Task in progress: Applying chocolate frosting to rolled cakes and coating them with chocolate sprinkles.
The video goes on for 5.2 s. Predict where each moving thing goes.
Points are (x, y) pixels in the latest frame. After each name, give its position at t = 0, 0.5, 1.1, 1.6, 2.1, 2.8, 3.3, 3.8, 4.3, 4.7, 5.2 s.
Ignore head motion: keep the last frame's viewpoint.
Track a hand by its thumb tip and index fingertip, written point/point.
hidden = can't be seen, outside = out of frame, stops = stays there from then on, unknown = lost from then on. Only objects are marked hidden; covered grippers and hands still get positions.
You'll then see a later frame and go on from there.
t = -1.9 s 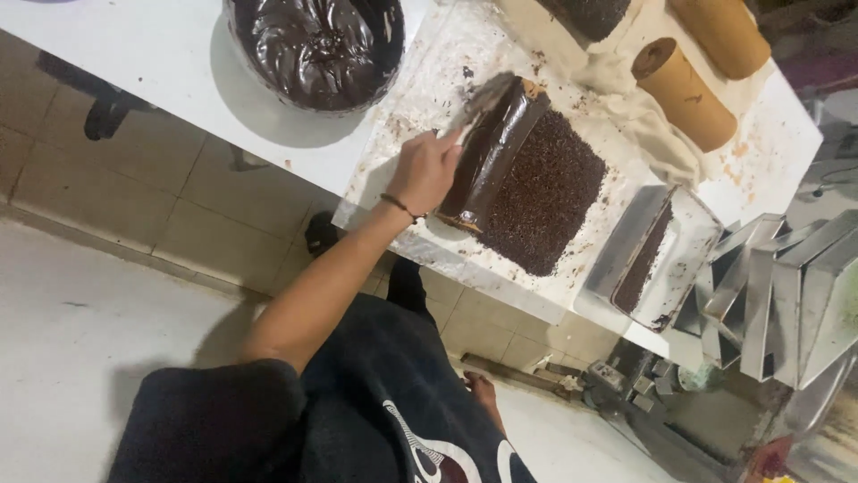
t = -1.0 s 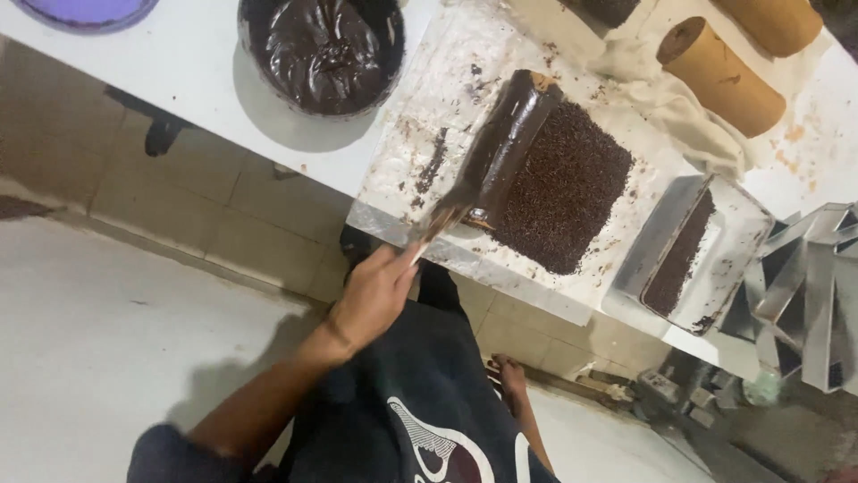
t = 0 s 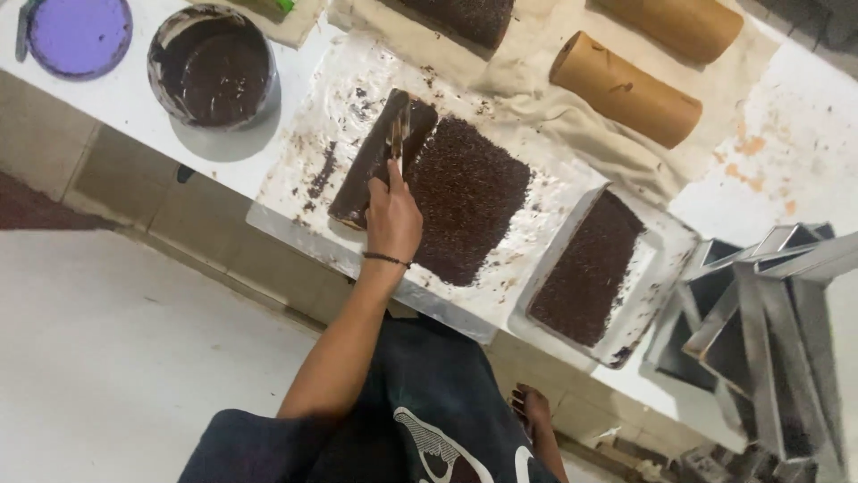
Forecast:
white spatula: (398, 154) (332, 135) (355, 126) (369, 127) (365, 85) (360, 61) (359, 154) (394, 53) (405, 99) (400, 103) (344, 207)
left hand: (407, 192)/(391, 162) (321, 173)/(317, 153) (319, 117)/(316, 116) (337, 112)/(328, 111) (334, 76)/(323, 77) (338, 40)/(318, 41) (334, 134)/(321, 130) (378, 45)/(361, 35) (395, 85)/(359, 81) (376, 91)/(391, 95) (307, 196)/(329, 196)
right hand: (522, 386)/(515, 386) (532, 376)/(525, 375) (430, 362)/(430, 366) (358, 388)/(358, 397) (378, 367)/(378, 370) (383, 369)/(381, 368) (365, 376)/(364, 379) (376, 369)/(371, 370) (395, 365)/(392, 361) (419, 367)/(418, 368) (422, 365)/(420, 369)

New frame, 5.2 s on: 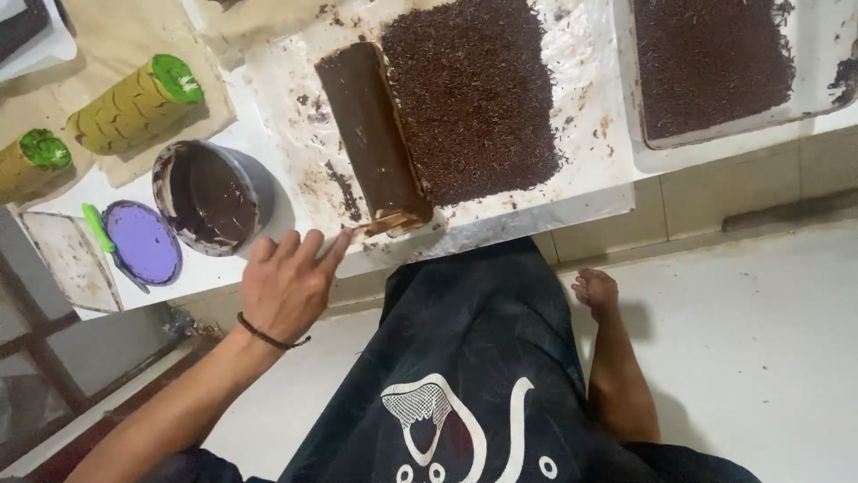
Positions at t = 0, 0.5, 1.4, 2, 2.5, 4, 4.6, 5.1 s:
white spatula: (365, 229) (350, 231) (346, 262) (182, 254) (190, 241) stops
chocolate-coated roll cake: (374, 134) (374, 134) (374, 134) (374, 134) (374, 134) (423, 125) (448, 110) (452, 111)
clear plastic sheet: (440, 114) (440, 114) (440, 114) (440, 114) (440, 114) (425, 123) (424, 135) (424, 135)
left hand: (324, 253)/(340, 236) (313, 266)/(332, 245) (316, 287)/(322, 278) (174, 289)/(166, 273) (289, 267)/(277, 236) (324, 178)/(332, 178) (431, 177)/(381, 167) (485, 138)/(445, 159)
right hand: (581, 271)/(583, 273) (575, 274)/(578, 277) (568, 268)/(569, 271) (577, 287)/(572, 289) (579, 286)/(594, 284) (703, 201)/(707, 202) (556, 106)/(536, 85) (461, 61)/(399, 63)

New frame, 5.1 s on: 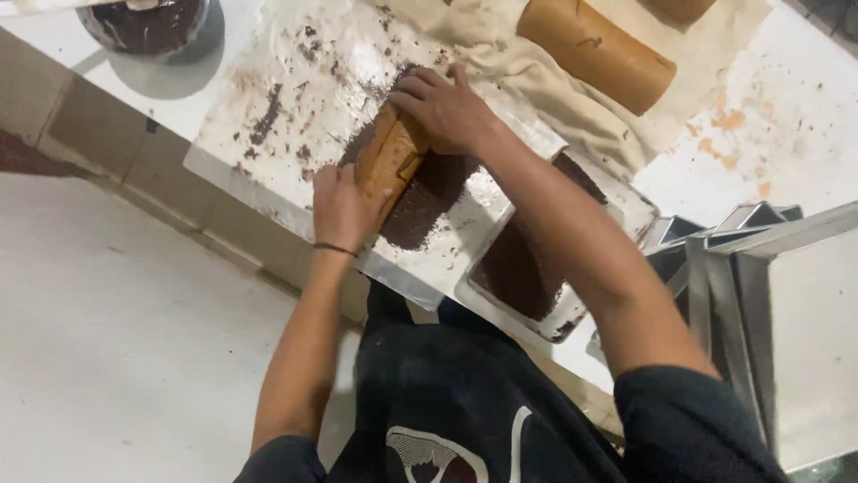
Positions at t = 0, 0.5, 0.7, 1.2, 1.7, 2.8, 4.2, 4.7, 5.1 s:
chocolate-coated roll cake: (391, 154) (407, 169) (362, 152) (419, 183) (333, 129) (309, 103) stops
bowl of chocolate frosting: (145, 21) (145, 21) (145, 21) (145, 21) (145, 21) (145, 21) (145, 21) outside outside
left hand: (393, 189)/(359, 175) (402, 217)/(373, 177) (342, 180)/(321, 151) (418, 241)/(400, 211) (291, 166)/(295, 150) (343, 189)/(337, 118) (243, 75)/(273, 66) outside outside
right hand: (423, 135)/(390, 94) (443, 155)/(422, 114) (382, 118)/(372, 97) (451, 146)/(418, 118) (326, 55)/(334, 54) (399, 132)/(438, 99) (464, 118)/(479, 83) outside/(208, 14) outside

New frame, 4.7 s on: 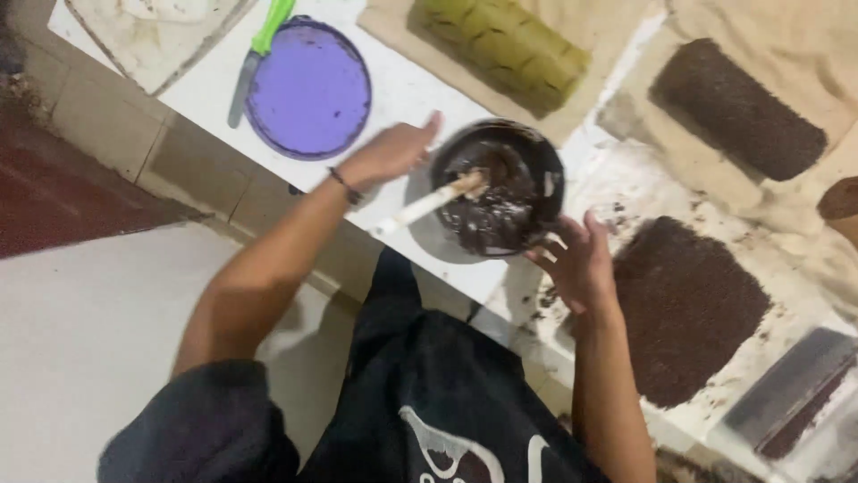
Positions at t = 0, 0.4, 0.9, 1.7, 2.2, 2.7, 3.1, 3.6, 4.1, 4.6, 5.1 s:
bowl of chocolate frosting: (496, 188) (411, 138) (341, 115) stops
left hand: (444, 112)/(440, 160) (346, 76)/(352, 123) outside outside outside outside outside outside outside outside outside
right hand: (593, 212)/(553, 208) (513, 155)/(472, 161) (451, 145)/(431, 143) (508, 291)/(499, 279) (499, 278)/(491, 267) (485, 59)/(493, 53) outside outside outside outside outside

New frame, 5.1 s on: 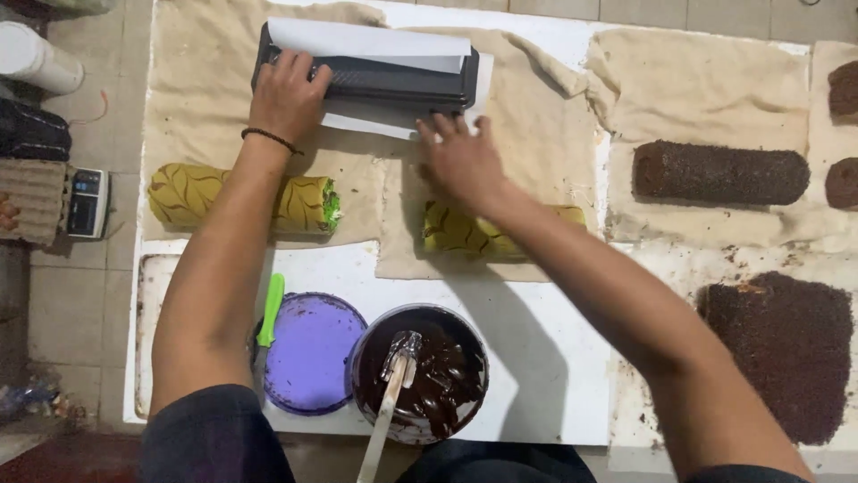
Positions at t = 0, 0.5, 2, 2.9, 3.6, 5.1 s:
black plastic tray: (366, 70) (371, 78) (588, 389) (559, 369) (543, 360) (546, 378)
white paper liner: (369, 44) (374, 55) (626, 389) (616, 421) (556, 383) (547, 369)
left hand: (299, 81)/(313, 85) (317, 74)/(325, 92) (576, 375)/(582, 358) (553, 458)/(522, 434) (527, 392)/(514, 368) (570, 470)/(549, 410)
right hand: (412, 166)/(414, 119) (352, 156)/(375, 141) (615, 394)/(621, 368) (597, 427)/(590, 395) (576, 387)/(590, 355) (548, 366)/(545, 332)

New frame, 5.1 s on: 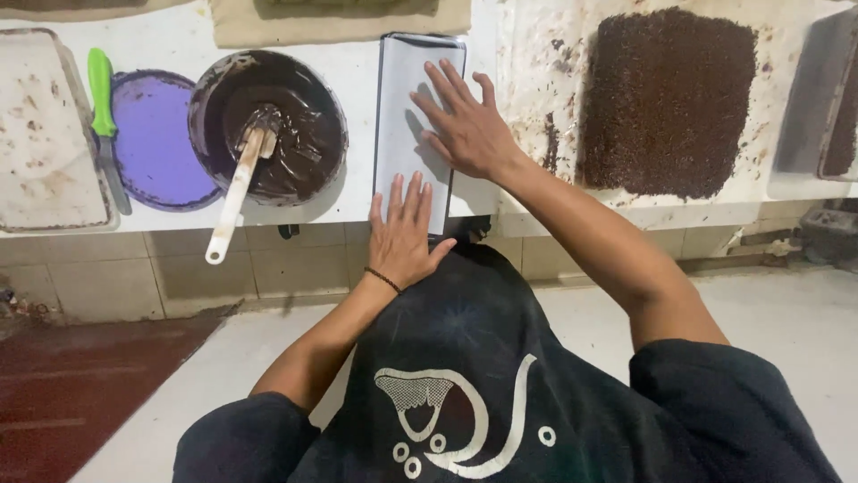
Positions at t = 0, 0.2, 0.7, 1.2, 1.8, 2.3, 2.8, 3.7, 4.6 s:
chocolate-coated roll cake: (613, 102) (613, 102) (613, 102) (613, 102) (608, 116) (626, 108) (660, 109) (617, 110) (420, 135)
white paper liner: (417, 134) (418, 137) (418, 140) (451, 160) stops
left hand: (455, 241)/(429, 184) (447, 243)/(424, 189) (446, 243)/(426, 194) (522, 237)/(516, 221) (625, 184)/(569, 173) (652, 161)/(606, 161) (679, 171)/(648, 150) (605, 186)/(570, 164) (404, 211)/(391, 186)
right hand: (422, 136)/(416, 97) (434, 142)/(425, 123) (440, 127)/(434, 114) (666, 35)/(652, 13) (641, 42)/(583, 37) (678, 52)/(617, 42) (713, 48)/(655, 57) (669, 45)/(603, 60) (362, 56)/(386, 73)

